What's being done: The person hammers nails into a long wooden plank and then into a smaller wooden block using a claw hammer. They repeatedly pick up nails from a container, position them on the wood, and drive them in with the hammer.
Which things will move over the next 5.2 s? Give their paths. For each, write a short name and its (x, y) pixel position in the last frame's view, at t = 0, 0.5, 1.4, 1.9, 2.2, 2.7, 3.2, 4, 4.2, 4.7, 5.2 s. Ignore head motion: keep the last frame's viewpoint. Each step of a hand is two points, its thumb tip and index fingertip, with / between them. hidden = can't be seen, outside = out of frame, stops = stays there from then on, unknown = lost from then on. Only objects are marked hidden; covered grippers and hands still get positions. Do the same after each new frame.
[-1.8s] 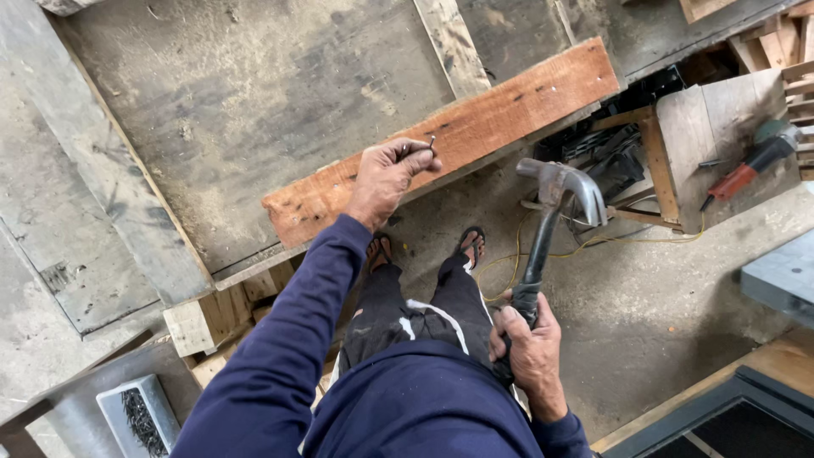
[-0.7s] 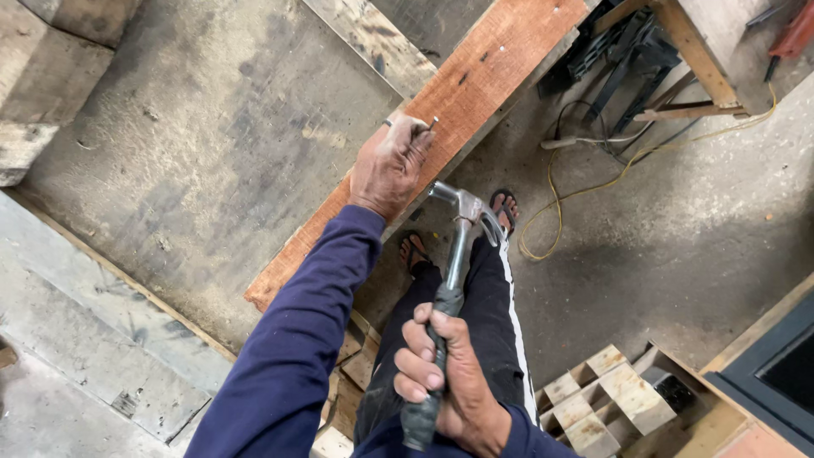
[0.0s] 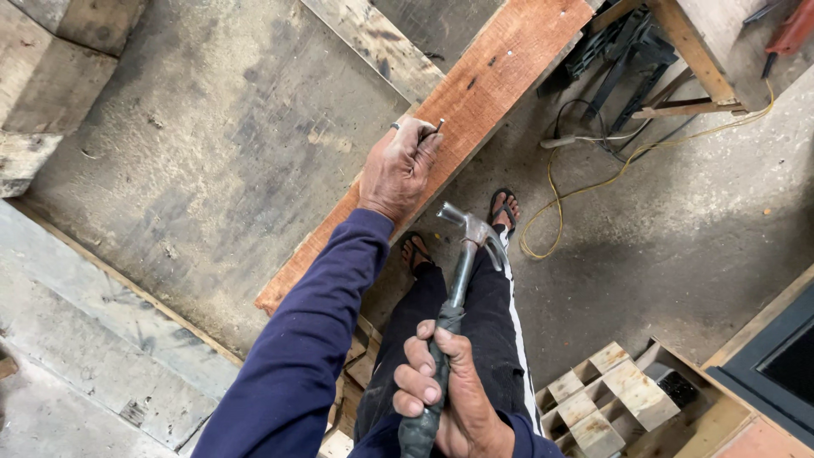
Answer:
claw hammer: (455, 299) (447, 308) (548, 221) (543, 212) (750, 184) outside (812, 219) (515, 207) (503, 213) (471, 235) (443, 245)
bunch of nails: hidden hidden hidden hidden (415, 130) (376, 119) (373, 119) (385, 197) (374, 203) (352, 170) (326, 179)
steel nail: hidden hidden hidden hidden hidden hidden hidden (369, 168) (366, 185) (374, 142) (369, 167)
left hand: (439, 137)/(428, 136) (439, 136)/(428, 134) (446, 135)/(446, 124) (451, 139)/(450, 129) (428, 128)/(423, 118) (388, 107)/(384, 95) (381, 108)/(369, 91) (346, 164)/(368, 166) (339, 169)/(360, 182) (379, 155)/(374, 148) (381, 167)/(377, 154)
right hand: (438, 329)/(422, 335) (435, 334)/(421, 344) (539, 271)/(539, 259) (540, 248)/(542, 253) (601, 252)/(590, 235) (729, 251)/(655, 226) (687, 273)/(637, 226) (530, 232)/(533, 244) (512, 233)/(515, 242) (489, 252)/(493, 260) (480, 259)/(489, 263)

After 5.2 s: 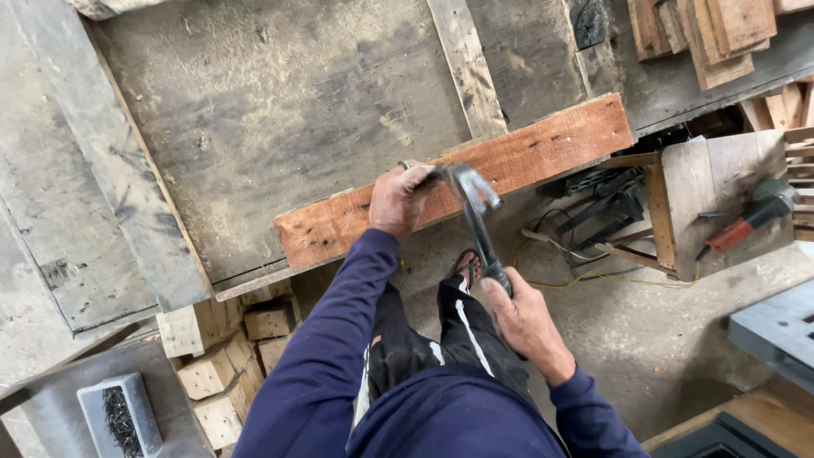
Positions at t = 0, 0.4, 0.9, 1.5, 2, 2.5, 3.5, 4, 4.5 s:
claw hammer: (488, 257) (546, 259) (539, 259) (493, 260) (527, 124) (543, 47) (568, 76) stops
reddish wooden plank with blocks: (458, 179) (458, 179) (458, 179) (458, 179) (442, 180) (428, 218) (255, 207) (31, 147) outside
bunch of nails: (387, 169) (367, 167) (369, 162) (374, 167) (368, 161) hidden hidden hidden hidden
left hand: (438, 179)/(440, 167) (376, 152)/(377, 143) (375, 153)/(377, 147) (375, 156)/(379, 152) (376, 151)/(380, 159) (382, 180)/(379, 181) (125, 238)/(150, 226) outside outside
right hand: (487, 286)/(490, 293) (511, 287)/(511, 286) (500, 284)/(494, 281) (476, 281)/(474, 297) (520, 158)/(533, 154) (557, 64)/(570, 34) (304, 199)/(327, 196) (18, 179)/(16, 189) (16, 118)/(23, 115)

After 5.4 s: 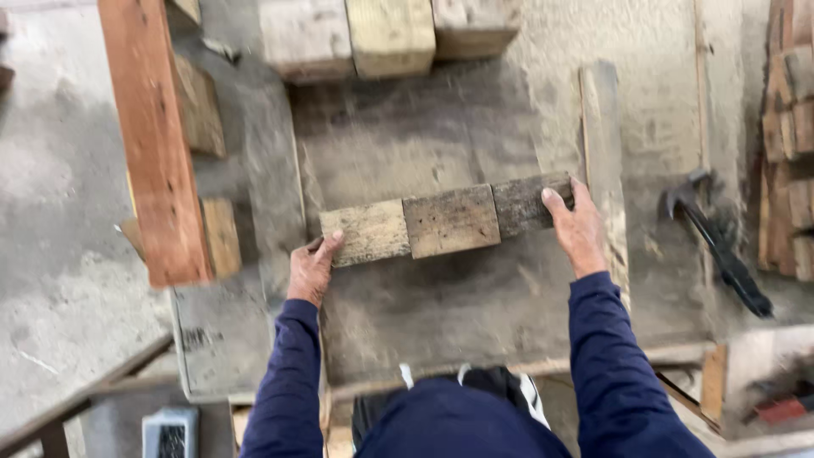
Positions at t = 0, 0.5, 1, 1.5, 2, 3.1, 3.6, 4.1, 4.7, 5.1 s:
pale yellowish wooden block: (365, 233) (364, 306) stops
brown wooden block: (452, 220) (461, 289) (473, 274) (481, 306) (479, 336) (486, 347) (560, 343) (483, 318) (479, 322) (478, 326)
dark grey wooden block: (532, 204) (534, 254) (536, 255) (554, 280) (556, 300) (556, 300) (556, 283) (624, 290) (569, 330) (562, 326)
left hand: (339, 234)/(331, 239) (418, 316)/(356, 282) (470, 307)/(436, 265) (451, 337)/(453, 268) (422, 356)/(413, 310) (464, 347)/(444, 315) (553, 369)/(522, 317) (473, 344)/(464, 312) (487, 361)/(469, 299) (483, 368)/(476, 310)
right hand: (546, 187)/(565, 172) (552, 247)/(573, 221) (554, 245)/(574, 215) (553, 263)/(581, 227) (523, 377)/(516, 317) (510, 377)/(532, 331) (568, 295)/(532, 249) (629, 312)/(635, 256) (576, 349)/(558, 305) (579, 347)/(560, 304)

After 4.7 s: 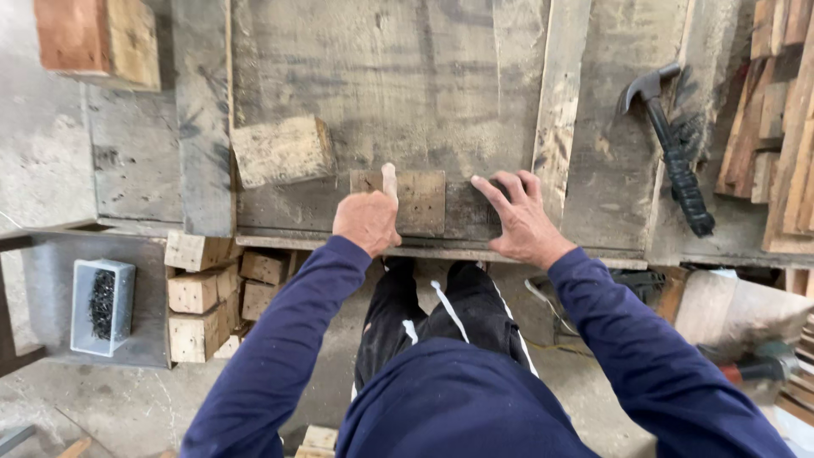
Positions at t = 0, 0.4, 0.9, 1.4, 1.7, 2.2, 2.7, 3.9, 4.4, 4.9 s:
pale yellowish wooden block: (282, 151) (282, 151) (282, 151) (282, 151) (282, 151) (282, 151) (282, 151) (262, 180) (310, 219) (350, 244)
brown wooden block: (399, 201) (398, 208) (404, 210) (413, 163) (519, 133) (638, 243) stops
dark grey wooden block: (483, 207) (481, 208) (485, 209) (474, 230) (474, 230) (474, 230) (501, 236) (470, 241) stops
bunch of nails: hidden hidden hidden hidden hidden hidden (457, 212) (240, 215) (373, 233) (553, 257)
left hand: (399, 239)/(383, 163) (394, 245)/(389, 176) (395, 221)/(397, 171) (413, 196)/(388, 158) (508, 189)/(481, 110) (631, 295)/(636, 214) (484, 212)/(452, 207) (248, 202)/(245, 204) (324, 250)/(298, 208) (578, 217)/(587, 234)
right hand: (495, 239)/(475, 180) (499, 238)/(479, 179) (499, 235)/(482, 176) (468, 272)/(487, 213) (507, 274)/(498, 234) (610, 323)/(610, 308) (588, 256)/(585, 227) (298, 216)/(280, 146) (340, 268)/(341, 196) (603, 285)/(617, 257)

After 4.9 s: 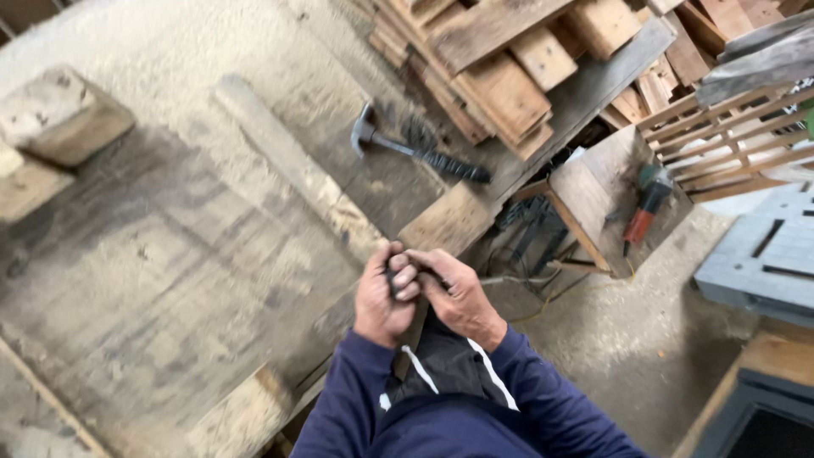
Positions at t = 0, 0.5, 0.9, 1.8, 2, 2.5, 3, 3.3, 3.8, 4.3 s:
brown wooden block: (448, 221) (448, 221) (448, 221) (448, 221) (448, 221) (448, 221) (447, 197) (442, 198) (435, 205) (433, 207)
rough brown wooden plank: (502, 23) outside outside (408, 267) (391, 279) (366, 297) (378, 289) (368, 291) (372, 285) (366, 290)
left hand: (383, 242)/(396, 249) (550, 65)/outside (517, 52)/(487, 20) (299, 401)/(245, 359) (290, 408)/(229, 371) (441, 288)/(394, 238) (466, 253)/(429, 206) (462, 258)/(428, 207) (492, 231)/(455, 183) (492, 229)/(457, 184)
right hand: (420, 276)/(409, 253) (569, 107)/(563, 90) (606, 107)/(596, 95) (517, 187)/(523, 179) (502, 198)/(502, 191) (498, 225)/(494, 193) (483, 242)/(474, 185) (486, 239)/(470, 181) (485, 240)/(466, 177) (492, 234)/(463, 173)

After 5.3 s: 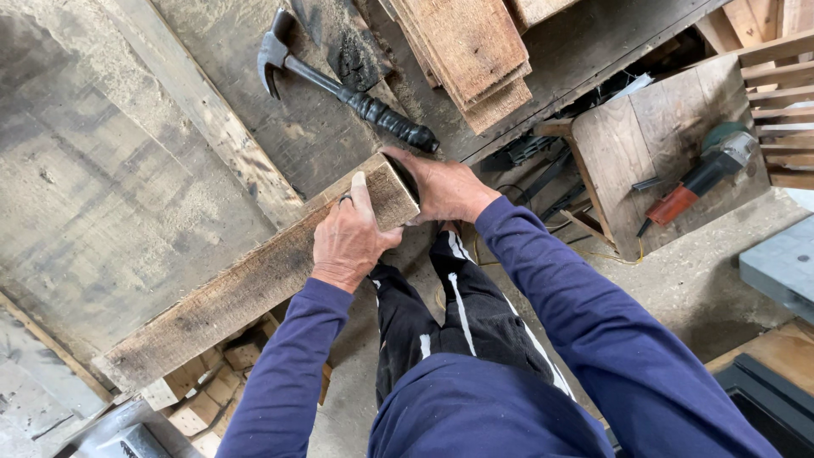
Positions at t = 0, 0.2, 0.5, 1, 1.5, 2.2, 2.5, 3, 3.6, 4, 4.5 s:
claw hammer: (343, 94) (343, 94) (343, 94) (341, 88) (354, 83) (464, 297) (456, 302) (448, 303) (454, 315) (451, 311) (566, 419)
brown wooden block: (356, 176) (348, 185) stops
bunch of nails: hidden hidden (281, 232) (344, 247) (361, 234) (339, 273) (351, 256) (373, 225) (378, 217) (379, 213) (326, 195)
steel nail: hidden hidden hidden hidden hidden (343, 275) (367, 260) (390, 226) (388, 221) stops
left hand: (402, 230)/(356, 170) (404, 234)/(350, 168) (265, 203)/(279, 203) (322, 225)/(331, 212) (348, 216)/(355, 205) (336, 244)/(344, 250) (357, 233)/(360, 241) (394, 226)/(382, 219) (386, 221)/(385, 213) (387, 218)/(382, 211) (335, 193)/(346, 191)
right hand: (405, 226)/(386, 146) (409, 228)/(392, 148) (429, 214)/(425, 205) (398, 153)/(393, 140) (374, 120)/(387, 106) (441, 336)/(448, 338) (433, 339)/(440, 337) (432, 339)/(436, 338) (438, 350)/(441, 355) (436, 345)/(439, 348) (461, 400)/(452, 376)

